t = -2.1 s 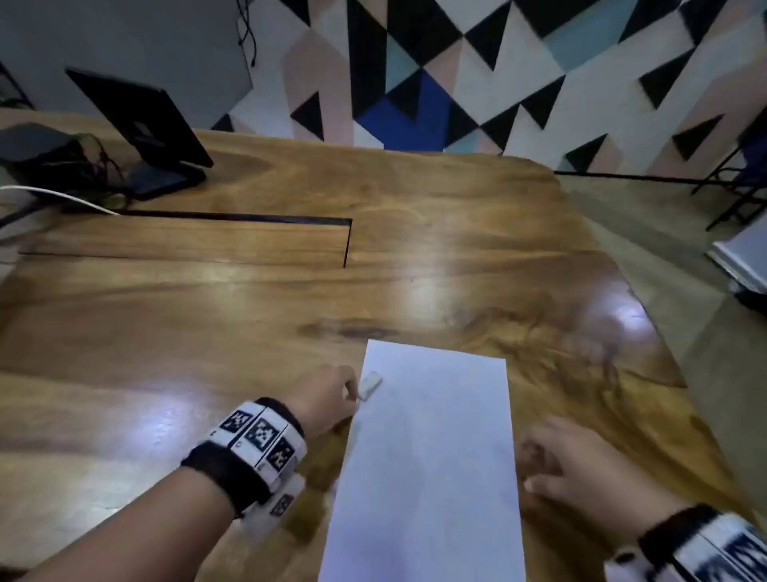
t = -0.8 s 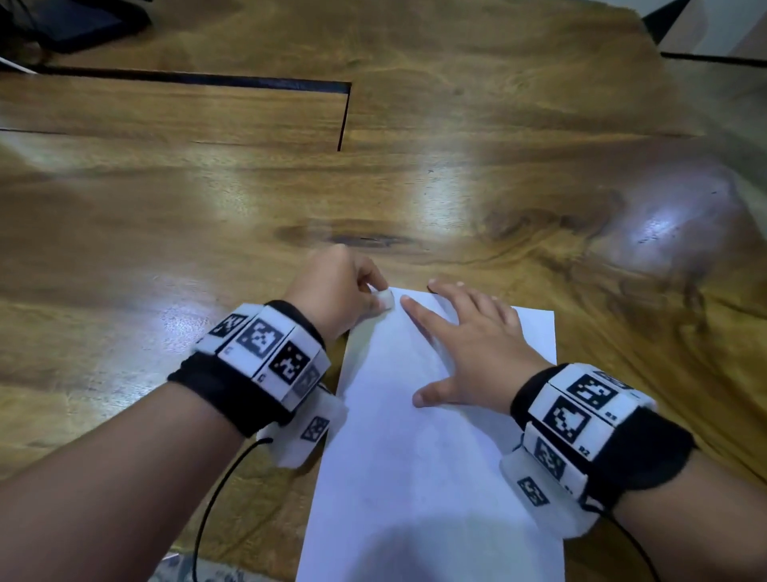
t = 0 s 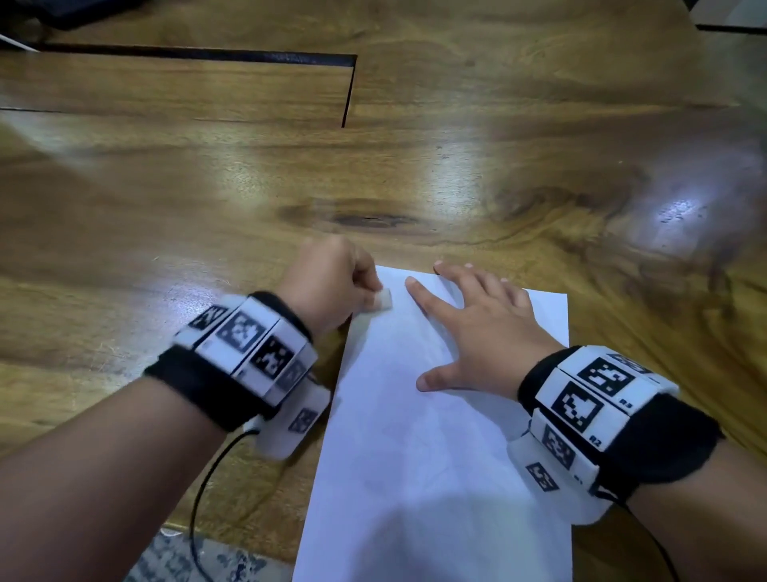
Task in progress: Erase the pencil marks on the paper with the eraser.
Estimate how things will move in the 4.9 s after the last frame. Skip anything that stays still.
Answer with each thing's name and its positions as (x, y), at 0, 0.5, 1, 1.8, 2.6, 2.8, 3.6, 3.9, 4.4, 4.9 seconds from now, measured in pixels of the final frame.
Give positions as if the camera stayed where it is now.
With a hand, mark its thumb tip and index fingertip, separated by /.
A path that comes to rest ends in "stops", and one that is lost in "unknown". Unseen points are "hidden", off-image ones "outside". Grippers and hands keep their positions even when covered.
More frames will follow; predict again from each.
small white eraser: (381, 300) (380, 287) (371, 307) (388, 357) (405, 361) (401, 308) (412, 302) (421, 289) (424, 308) (419, 369)
left hand: (387, 301)/(379, 295) (381, 286)/(375, 285) (376, 308)/(367, 308) (395, 361)/(382, 352) (409, 356)/(399, 351) (405, 304)/(397, 304) (417, 303)/(409, 300) (420, 289)/(416, 285) (421, 304)/(421, 304) (421, 366)/(411, 365)
right hand: (411, 381)/(406, 271) (409, 382)/(406, 272) (409, 382)/(406, 271) (411, 382)/(408, 273) (410, 382)/(409, 273) (410, 382)/(409, 272) (438, 399)/(438, 272) stops

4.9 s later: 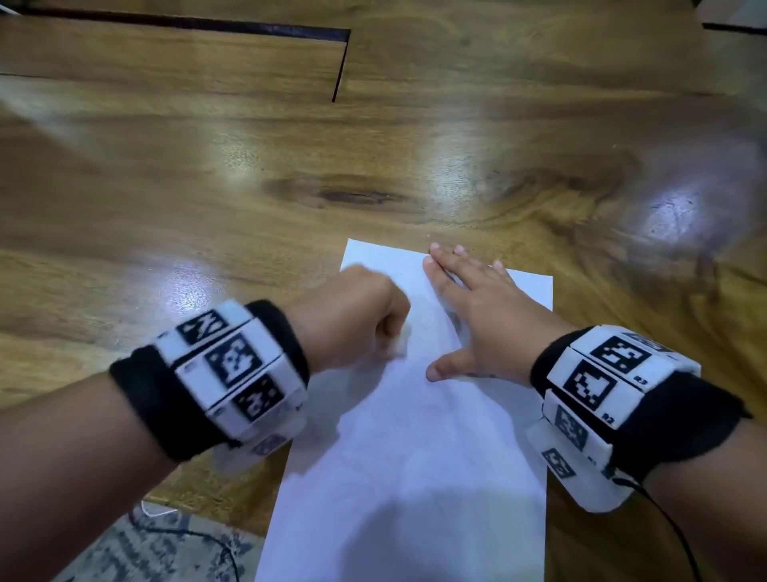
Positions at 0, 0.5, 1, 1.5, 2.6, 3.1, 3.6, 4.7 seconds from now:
small white eraser: (399, 344) (394, 358) (385, 366) (382, 281) (346, 396) (367, 401) (370, 383) (364, 323)
left hand: (401, 342)/(391, 340) (395, 343)/(390, 341) (386, 362)/(365, 364) (383, 278)/(377, 276) (342, 396)/(330, 388) (363, 401)/(355, 393) (372, 381)/(358, 372) (369, 314)/(354, 317)
right hand: (418, 374)/(423, 249) (416, 375)/(422, 249) (414, 379)/(410, 255) (406, 388)/(401, 259) stops

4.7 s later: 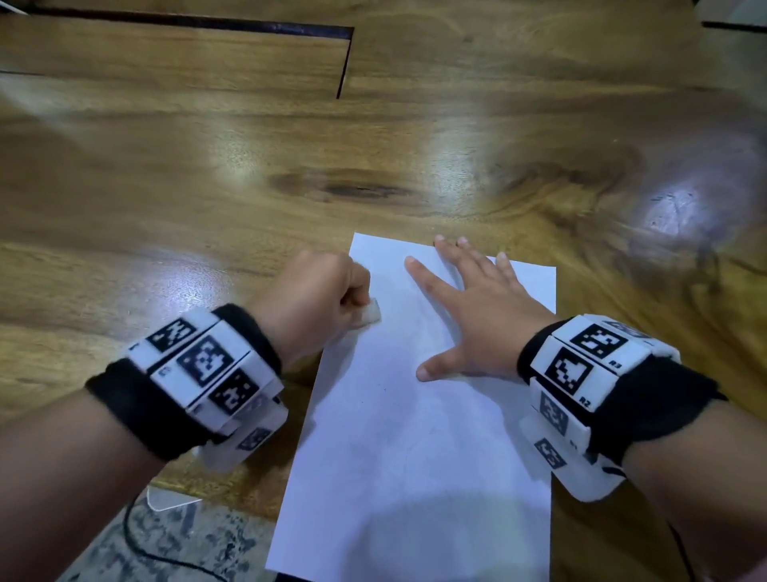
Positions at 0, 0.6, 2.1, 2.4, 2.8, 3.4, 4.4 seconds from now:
small white eraser: (370, 313) (337, 396) (382, 412) (402, 341) (403, 317) (391, 383) (420, 266)
left hand: (376, 304)/(361, 307) (349, 402)/(320, 387) (381, 414)/(366, 408) (399, 339)/(390, 340) (403, 312)/(397, 314) (381, 379)/(374, 381) (420, 265)/(413, 262)
right hand: (411, 376)/(407, 254) (412, 376)/(408, 253) (411, 376)/(409, 255) (411, 375)/(409, 254) (411, 375)/(407, 254) (447, 375)/(442, 256) (447, 374)/(442, 253)

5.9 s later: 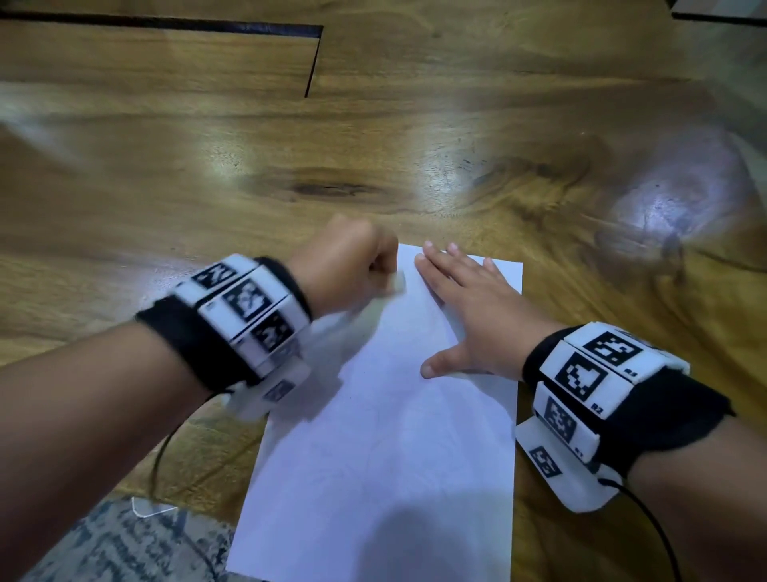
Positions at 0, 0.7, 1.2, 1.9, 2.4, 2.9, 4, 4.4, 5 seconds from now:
small white eraser: (395, 283) (369, 350) (398, 318) (373, 382) (363, 407) (382, 389) (369, 359) (361, 396) (343, 344)
left hand: (388, 287)/(386, 284) (368, 354)/(363, 345) (391, 317)/(389, 313) (369, 382)/(352, 384) (356, 408)/(344, 408) (377, 386)/(368, 379) (355, 354)/(359, 351) (348, 389)/(343, 389) (337, 338)/(330, 342)

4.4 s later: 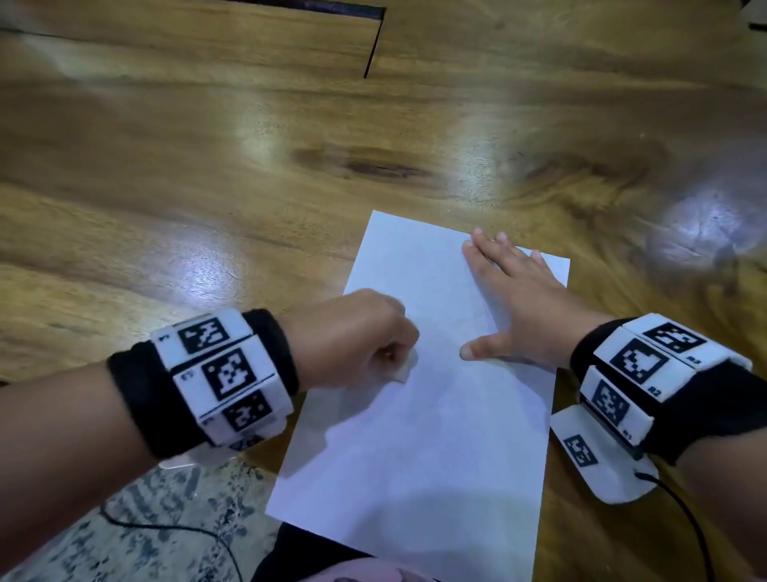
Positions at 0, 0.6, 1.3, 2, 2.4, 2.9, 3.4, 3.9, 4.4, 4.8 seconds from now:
small white eraser: (403, 370) (388, 319) (395, 353) (415, 374) (407, 363) (378, 389) (359, 384) (348, 382) (383, 344) (385, 379)
left hand: (390, 362)/(386, 361) (383, 313)/(376, 315) (396, 355)/(386, 344) (414, 371)/(401, 367) (408, 362)/(394, 359) (378, 391)/(365, 382) (355, 378)/(349, 371) (359, 383)/(340, 371) (387, 341)/(375, 333) (383, 385)/(361, 381)

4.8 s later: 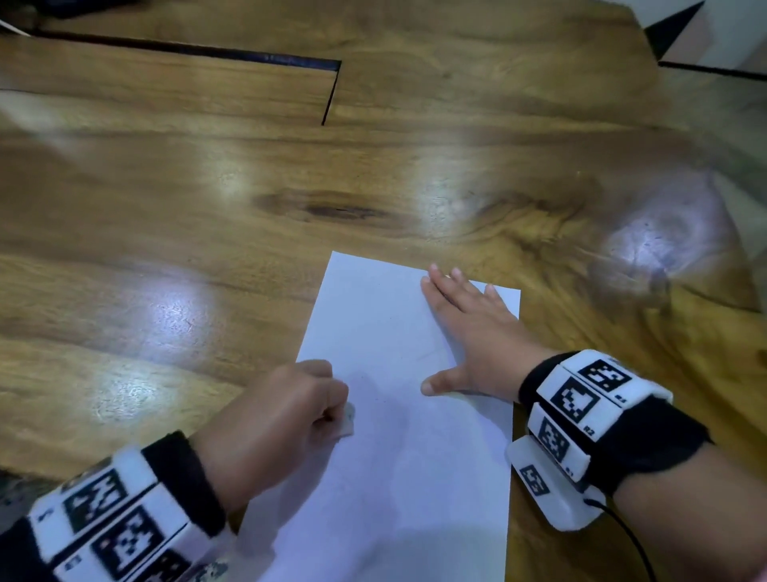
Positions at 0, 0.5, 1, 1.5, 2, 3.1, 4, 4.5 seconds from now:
small white eraser: (345, 422) (391, 352) (430, 293) (432, 290) (423, 322) (420, 337) (431, 315) (417, 372)
left hand: (345, 429)/(320, 427) (379, 349)/(388, 340) (430, 290)/(428, 283) (428, 286)/(427, 283) (412, 317)/(415, 315) (409, 330)/(414, 332) (424, 308)/(425, 308) (411, 360)/(405, 367)
right hand: (411, 385)/(422, 271) (441, 396)/(458, 285) (422, 395)/(447, 282) (421, 395)/(447, 280) (420, 394)/(446, 280) (421, 395)/(446, 282) (422, 395)/(447, 282) (441, 403)/(468, 282)

